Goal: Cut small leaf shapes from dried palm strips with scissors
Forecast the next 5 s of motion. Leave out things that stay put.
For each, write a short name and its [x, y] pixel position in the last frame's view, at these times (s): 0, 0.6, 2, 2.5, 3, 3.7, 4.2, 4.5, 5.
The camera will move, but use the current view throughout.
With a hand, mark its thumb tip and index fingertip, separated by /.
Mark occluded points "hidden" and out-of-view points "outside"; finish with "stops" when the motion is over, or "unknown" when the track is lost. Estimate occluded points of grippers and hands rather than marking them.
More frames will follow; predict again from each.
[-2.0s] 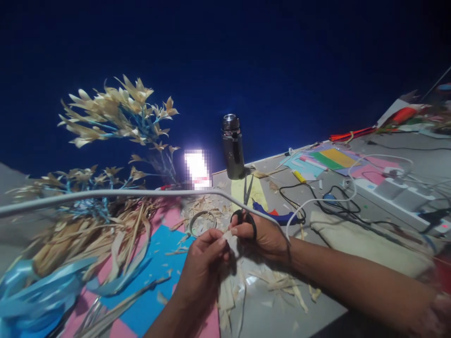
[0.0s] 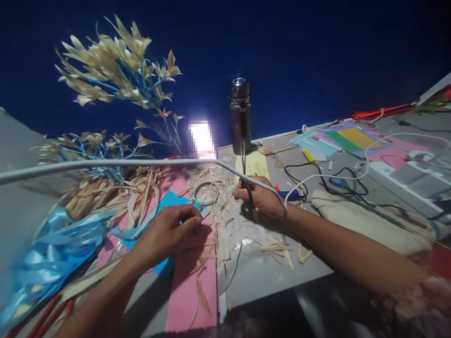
black-handled scissors: [245, 180] [243, 193] [236, 192] [237, 190] [237, 192] [236, 190] [243, 185] [234, 192] [227, 218]
small dried palm piece: hidden hidden [227, 213] [224, 214] [224, 214] [225, 213] [224, 206] [216, 206] [204, 204]
left hand: [201, 216]/[198, 227] [192, 209]/[192, 215] [231, 219]/[222, 224] [229, 218]/[223, 225] [229, 216]/[223, 222] [224, 214]/[220, 221] [214, 204]/[217, 208] [219, 208]/[218, 209] [205, 205]/[202, 208]
right hand: [232, 194]/[237, 194] [228, 201]/[235, 201] [226, 219]/[226, 210] [224, 217]/[228, 207] [222, 217]/[226, 209] [227, 213]/[228, 211] [225, 203]/[230, 200] [219, 211]/[225, 209] [221, 238]/[239, 240]

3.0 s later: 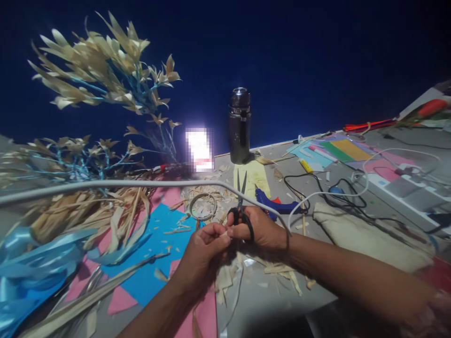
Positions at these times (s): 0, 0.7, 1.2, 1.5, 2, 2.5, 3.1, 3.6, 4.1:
black-handled scissors: [240, 207] [240, 206] [247, 200] [237, 208] [229, 238] [231, 240] [233, 239] [233, 219] hidden
small dried palm piece: [226, 233] [227, 233] [226, 224] [217, 224] [204, 223] [202, 223] [200, 223] [213, 227] [213, 233]
left hand: [232, 236]/[225, 242] [227, 234]/[222, 242] [215, 223]/[218, 226] [220, 227]/[219, 227] [206, 224]/[201, 227] [207, 224]/[200, 232] [207, 224]/[199, 228] [213, 227]/[210, 230] [219, 229]/[213, 238]
right hand: [225, 238]/[227, 227] [231, 234]/[230, 229] [228, 221]/[232, 216] [222, 232]/[226, 226] [224, 265]/[243, 263] [230, 263]/[240, 267] [229, 264]/[242, 264] [224, 248]/[231, 240] unknown

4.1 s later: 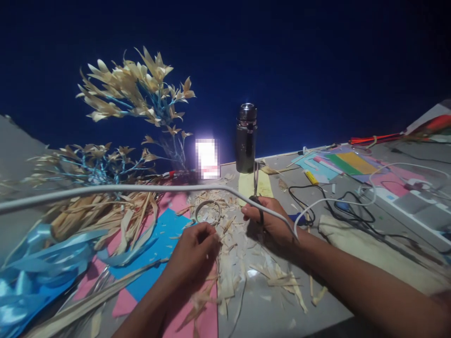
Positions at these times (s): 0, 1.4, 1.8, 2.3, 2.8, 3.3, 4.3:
small dried palm piece: [218, 238] [217, 224] [219, 227] [222, 233] [221, 233] [221, 234] [213, 228]
left hand: [224, 235]/[218, 244] [216, 224]/[210, 225] [220, 225]/[213, 226] [222, 227]/[215, 229] [222, 227]/[215, 231] [222, 229]/[214, 233] [218, 234]/[209, 237]

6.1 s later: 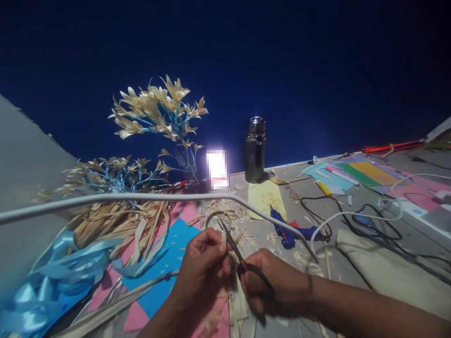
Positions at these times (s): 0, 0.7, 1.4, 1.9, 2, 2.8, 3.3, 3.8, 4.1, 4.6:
black-handled scissors: [242, 263] [258, 228] [263, 224] [256, 233] [255, 233] [268, 211] [271, 209] [270, 206] [267, 212] [265, 219]
small dried palm piece: [223, 239] [236, 251] [246, 256] [233, 238] [233, 238] hidden hidden hidden hidden hidden
small dried palm piece: hidden hidden hidden hidden hidden hidden hidden hidden [244, 231] [250, 241]
left hand: [230, 244]/[221, 249] [240, 258]/[232, 259] [244, 256]/[236, 260] [233, 244]/[229, 247] [233, 244]/[229, 247] [240, 173]/[235, 170] [227, 196]/[230, 197] [231, 220]/[233, 225] [245, 232]/[239, 238] [250, 241]/[244, 244]
right hand: [239, 292]/[255, 307] [241, 258]/[246, 248] [245, 247]/[250, 240] [240, 261]/[247, 253] [239, 260]/[247, 254] [253, 223]/[256, 228] [255, 221]/[259, 221] [255, 220]/[260, 223] [253, 230]/[252, 223] [248, 245]/[251, 237]

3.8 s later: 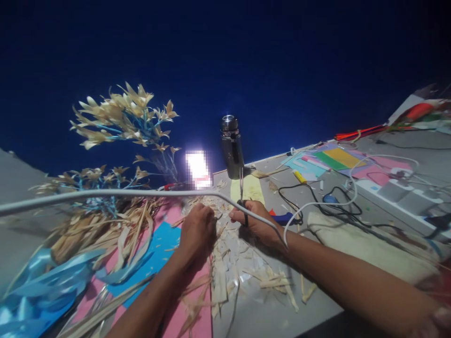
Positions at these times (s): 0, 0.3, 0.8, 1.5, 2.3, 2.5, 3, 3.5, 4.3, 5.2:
black-handled scissors: [242, 200] [238, 206] [235, 212] [241, 212] [239, 211] [238, 214] [228, 222] [221, 246] [233, 216] [220, 236]
small dried palm piece: hidden [217, 226] [222, 235] [220, 237] [217, 232] [217, 235] [216, 234] [203, 230] [213, 233] [212, 233]
left hand: [212, 218]/[215, 222] [218, 227]/[213, 233] [220, 234]/[217, 238] [218, 236]/[219, 240] [224, 241]/[220, 233] [224, 238]/[217, 237] [211, 231]/[209, 234] [203, 228]/[197, 231] [213, 234]/[209, 236] [210, 229]/[207, 232]
right hand: [227, 215]/[234, 217] [224, 224]/[226, 218] [218, 238]/[225, 230] [220, 242]/[226, 230] [219, 232]/[226, 228] [215, 238]/[222, 234] [216, 234]/[222, 245] [215, 268]/[229, 274] [214, 244]/[221, 236] [215, 242]/[219, 260]

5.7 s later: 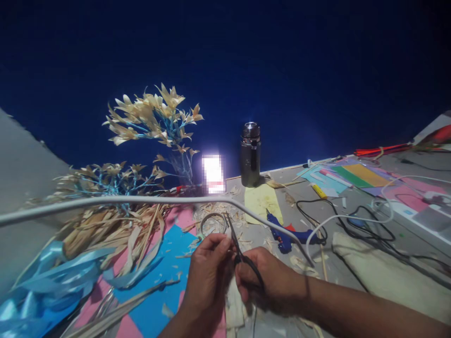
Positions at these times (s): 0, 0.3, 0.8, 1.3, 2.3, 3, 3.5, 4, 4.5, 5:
black-handled scissors: [240, 255] [241, 256] [254, 225] [262, 228] [241, 261] [241, 262] [245, 253] [249, 266] stops
small dried palm piece: [230, 239] [231, 240] [238, 253] [242, 249] [224, 240] [222, 241] [224, 242] [220, 248] [221, 253] [219, 250]
left hand: [232, 240]/[227, 242] [232, 239]/[227, 244] [237, 253]/[232, 259] [244, 251]/[237, 254] [231, 247]/[221, 249] [228, 244]/[219, 248] [226, 242]/[218, 242] [219, 255]/[218, 246] stops
right hand: [232, 268]/[246, 295] [230, 274]/[246, 294] [239, 252]/[243, 245] [240, 249]/[244, 242] [240, 291]/[248, 292] [242, 293]/[249, 294] [242, 275]/[251, 286] [254, 297]/[260, 297] [250, 295]/[269, 305] [250, 296]/[267, 303]

